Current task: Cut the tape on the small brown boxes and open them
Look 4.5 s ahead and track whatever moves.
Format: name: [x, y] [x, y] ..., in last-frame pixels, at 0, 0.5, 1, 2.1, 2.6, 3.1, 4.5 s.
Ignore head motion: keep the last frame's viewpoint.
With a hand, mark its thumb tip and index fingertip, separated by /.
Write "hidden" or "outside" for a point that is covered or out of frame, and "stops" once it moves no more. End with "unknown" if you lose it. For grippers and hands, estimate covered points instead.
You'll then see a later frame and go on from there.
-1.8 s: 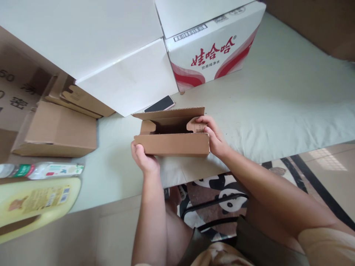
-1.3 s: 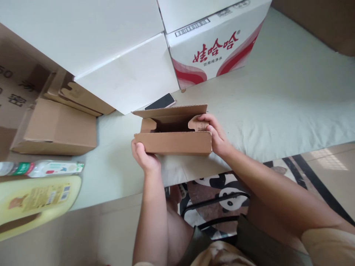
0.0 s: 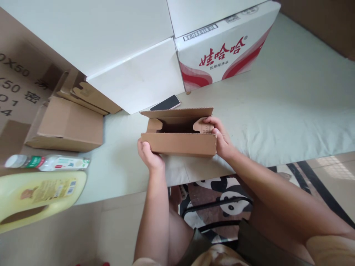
small brown cardboard box: [179, 134] [179, 133] [180, 134] [178, 145] [166, 126] [177, 124] [187, 127]
left hand: [143, 141]/[149, 142] [143, 141]/[148, 142] [145, 141]/[150, 140] [140, 141]/[145, 133] [148, 133]/[156, 131] [156, 137]/[168, 136] [168, 136]/[172, 136]
right hand: [212, 129]/[202, 124] [213, 129]/[203, 123] [211, 129]/[215, 110] [218, 133]/[215, 125] [203, 159]/[197, 132] [209, 149]/[208, 136] [211, 145]/[200, 144]

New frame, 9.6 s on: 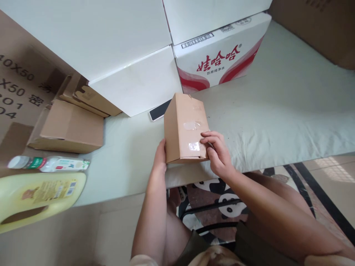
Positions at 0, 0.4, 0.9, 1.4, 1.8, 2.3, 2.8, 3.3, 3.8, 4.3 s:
left hand: [164, 138]/[171, 140] [164, 138]/[171, 139] [164, 138]/[172, 140] [164, 138]/[172, 139] [164, 138]/[172, 139] [165, 138]/[172, 140] [165, 138]/[172, 140] [165, 138]/[173, 139] [162, 143]/[162, 130] [186, 162]/[180, 137]
right hand: [209, 147]/[200, 145] [209, 147]/[200, 145] [209, 147]/[200, 145] [210, 146]/[200, 145] [209, 146]/[201, 144] [210, 146]/[201, 145] [210, 146]/[201, 145] [211, 145]/[203, 140] [202, 148]/[193, 136] [205, 147]/[195, 133]

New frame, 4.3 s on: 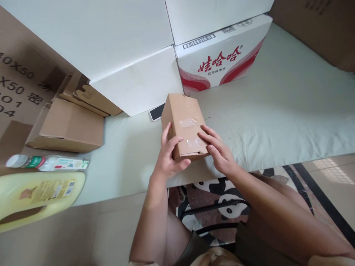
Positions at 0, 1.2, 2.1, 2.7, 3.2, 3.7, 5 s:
small brown cardboard box: [184, 127] [180, 122] [178, 130] [178, 130] [177, 130] [175, 124] [192, 122]
left hand: [187, 162]/[181, 137] [167, 138]/[170, 137] [153, 139]/[155, 134] [154, 139]/[153, 134] [153, 140]/[154, 138] [151, 136]/[158, 132] [173, 152]/[167, 132]
right hand: [207, 147]/[197, 133] [205, 150]/[198, 132] [200, 145]/[196, 134] stops

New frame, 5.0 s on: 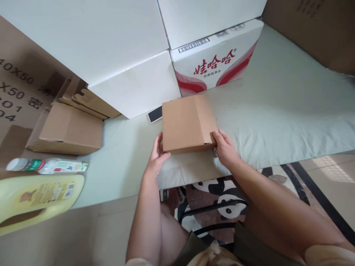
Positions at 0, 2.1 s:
small brown cardboard box: [189, 124] [170, 140]
left hand: [170, 154]/[164, 134] [140, 144]/[156, 140]
right hand: [212, 130]/[211, 139] [215, 132]/[203, 128]

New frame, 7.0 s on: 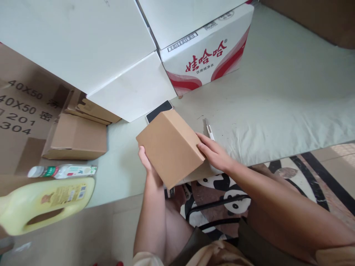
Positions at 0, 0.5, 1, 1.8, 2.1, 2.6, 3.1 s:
small brown cardboard box: [170, 147] [169, 154] [178, 148] [174, 147] [185, 148] stops
white utility knife: [210, 133] [210, 133] [210, 133] [210, 133] [208, 133] [226, 120] [176, 142]
right hand: [195, 144]/[189, 132] [196, 144]/[186, 138] [195, 146]/[200, 123] [202, 141]/[201, 139] [214, 140]/[210, 128] [216, 117]/[220, 114] [175, 134]/[176, 131]

